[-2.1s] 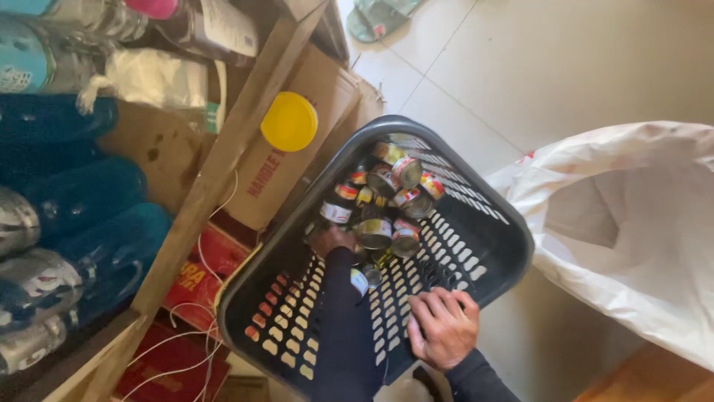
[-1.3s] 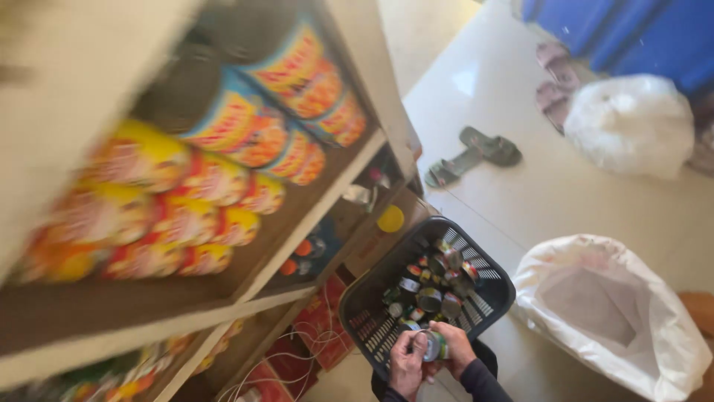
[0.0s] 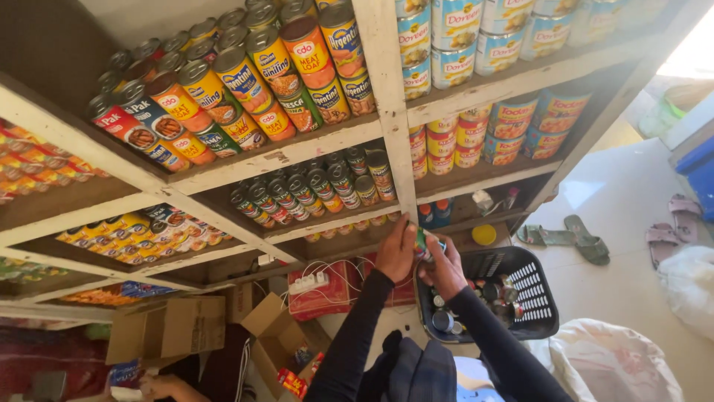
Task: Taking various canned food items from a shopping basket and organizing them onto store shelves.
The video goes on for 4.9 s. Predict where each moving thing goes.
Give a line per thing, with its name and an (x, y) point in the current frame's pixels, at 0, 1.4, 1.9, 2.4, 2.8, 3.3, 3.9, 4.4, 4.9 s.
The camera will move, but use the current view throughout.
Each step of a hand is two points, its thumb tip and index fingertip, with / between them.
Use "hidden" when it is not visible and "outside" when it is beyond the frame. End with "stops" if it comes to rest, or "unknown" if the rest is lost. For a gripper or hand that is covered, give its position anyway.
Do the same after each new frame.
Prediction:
green sardine can: (422, 242) (348, 187) (366, 173) (367, 172) (362, 171) (359, 173) (363, 166) stops
left hand: (408, 227)/(408, 217) (360, 189)/(352, 184) (371, 175)/(368, 170) (371, 176)/(367, 168) (371, 173)/(362, 167) (367, 175)/(359, 172) (372, 174)/(362, 163) (368, 170)/(366, 159) (368, 171)/(365, 155)
right hand: (434, 238)/(428, 237) (362, 227)/(374, 197) (371, 215)/(383, 188) (371, 216)/(386, 188) (371, 218)/(384, 189) (370, 219)/(384, 191) (371, 222)/(383, 198) (370, 224)/(380, 201) (372, 226)/(382, 205)

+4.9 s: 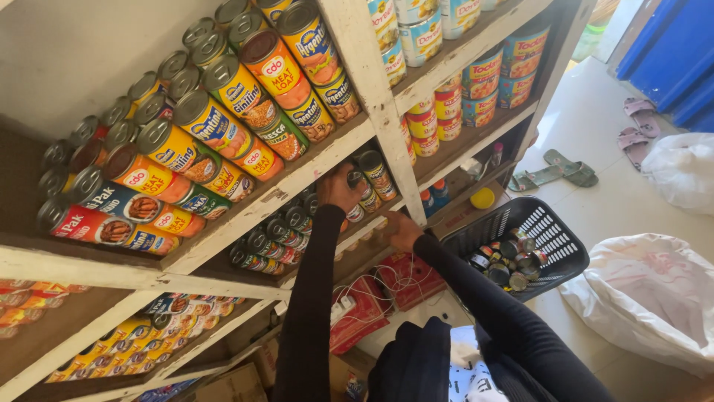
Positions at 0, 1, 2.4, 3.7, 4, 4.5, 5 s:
green sardine can: hidden hidden (456, 271) (507, 279) (522, 275) (544, 285) (589, 274)
left hand: (361, 182)/(352, 168) (473, 320)/(474, 313) (458, 277)/(455, 270) (512, 272)/(504, 275) (523, 264)/(522, 264) (540, 263)/(539, 260) (578, 247)/(567, 248)
right hand: (382, 235)/(383, 211) (464, 325)/(461, 319) (518, 290)/(518, 282) (504, 280)/(520, 259) (513, 276)/(520, 255) (542, 268)/(520, 277) (595, 242)/(562, 236)

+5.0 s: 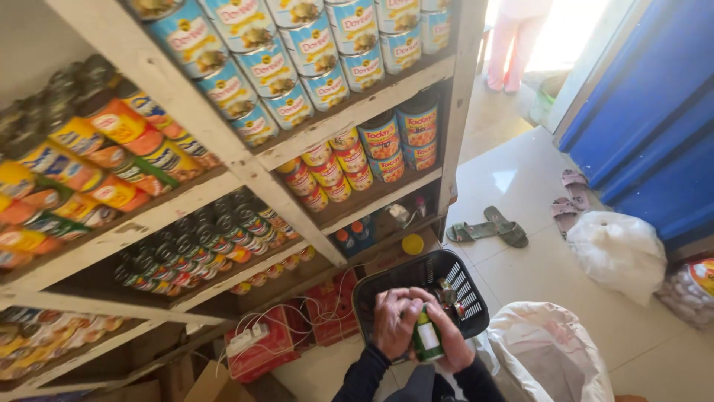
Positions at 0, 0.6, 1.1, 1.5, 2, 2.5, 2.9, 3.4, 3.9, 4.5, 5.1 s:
green sardine can: (426, 335) (405, 315) (419, 299) (411, 304) (379, 293) (339, 287) (240, 263) (208, 221) (206, 224) (202, 228) (208, 244)
left hand: (420, 306)/(417, 305) (408, 313)/(390, 284) (424, 322)/(407, 294) (391, 283)/(391, 283) (392, 295)/(362, 269) (343, 293)/(333, 271) (250, 267)/(231, 247) (224, 215)/(211, 207) (234, 193)/(225, 180) (217, 222)/(204, 210) (195, 269)/(167, 231)
right hand: (436, 303)/(415, 292) (415, 284)/(396, 291) (432, 267)/(409, 279) (420, 281)/(402, 298) (411, 284)/(389, 281) (353, 307)/(356, 278) (327, 306)/(326, 291) (325, 295)/(324, 288) (326, 285)/(325, 278) (244, 265)/(251, 233) (221, 256)/(228, 233)

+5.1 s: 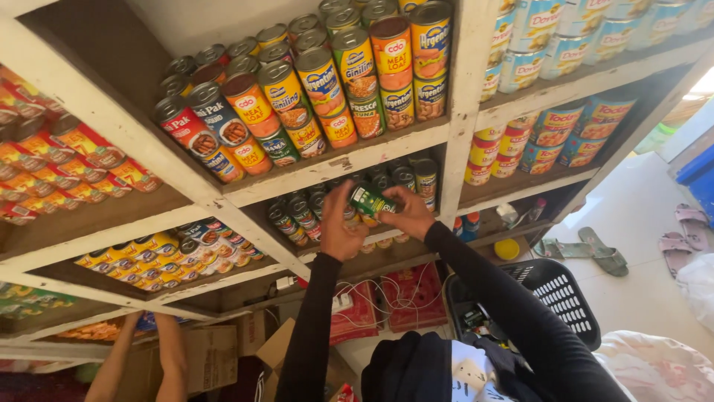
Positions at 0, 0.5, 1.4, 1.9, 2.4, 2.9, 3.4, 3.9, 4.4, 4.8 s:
green sardine can: (371, 202) (368, 210) (329, 202) hidden hidden hidden hidden hidden hidden hidden
left hand: (362, 223)/(346, 181) (373, 229)/(359, 206) (341, 206)/(327, 187) (293, 186)/(286, 176) (294, 178)/(284, 165) (284, 185)/(269, 170) (314, 206)/(291, 185) (472, 376)/(485, 356) (467, 336)/(466, 328) (463, 322)/(461, 316)
right hand: (378, 215)/(382, 195) (374, 225)/(373, 199) (364, 236)/(368, 202) (385, 249)/(384, 238) (394, 248)/(389, 238) (401, 255)/(398, 245) (433, 288)/(431, 277) (469, 367)/(468, 363) (514, 350)/(516, 346) (507, 343)/(510, 340)

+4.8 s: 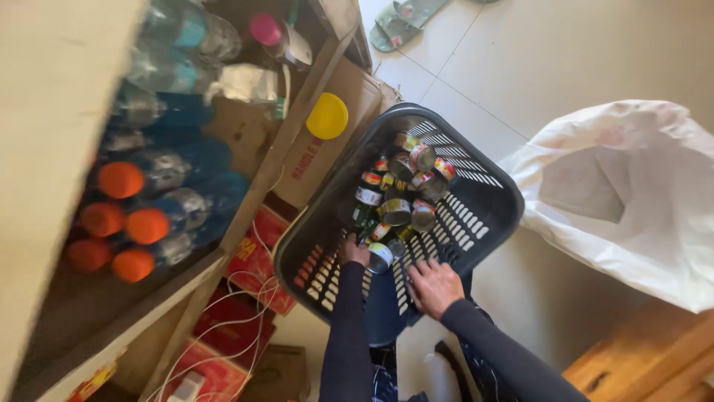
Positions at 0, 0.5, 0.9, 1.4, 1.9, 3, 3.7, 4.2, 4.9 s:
green sardine can: (361, 214) (361, 213) (368, 215) (407, 357) outside hidden hidden hidden hidden
left hand: (361, 243)/(355, 233) (367, 223)/(350, 210) (377, 221)/(365, 222) (389, 334)/(388, 308) outside unknown
right hand: (409, 286)/(412, 275) (380, 239)/(382, 224) (385, 216)/(391, 207) (394, 321)/(387, 310) outside unknown

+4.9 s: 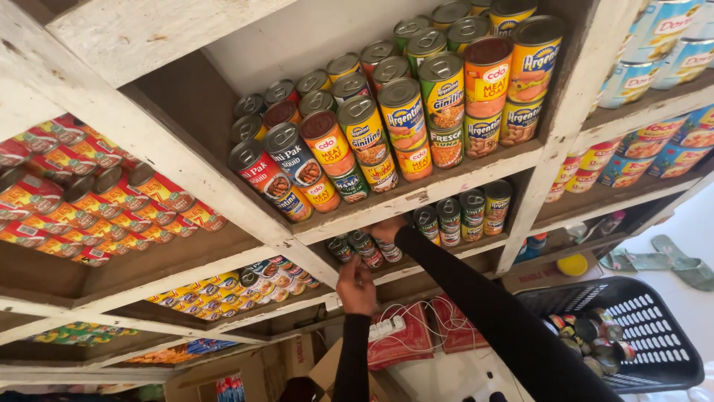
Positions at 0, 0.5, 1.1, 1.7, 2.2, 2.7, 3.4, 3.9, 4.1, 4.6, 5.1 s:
green sardine can: hidden hidden hidden hidden hidden hidden (501, 357) (505, 350) (523, 342) (582, 345) (614, 360)
left hand: (362, 268)/(358, 254) (357, 227)/(353, 224) (356, 229)/(351, 223) (485, 333)/(483, 318) (526, 384)/(523, 376) (517, 350)/(515, 348) (505, 351)/(499, 353) (513, 352)/(502, 354) (524, 331)/(521, 334) (582, 325)/(574, 329) (615, 327)/(617, 337)
right hand: (360, 229)/(363, 219) (366, 223)/(368, 212) (366, 225)/(367, 215) (508, 363)/(511, 344) outside/(574, 398) (583, 375)/(584, 366) (572, 369)/(573, 361) (568, 369)/(571, 361) (567, 368)/(571, 362) (591, 343)/(570, 342) (629, 352)/(598, 352)

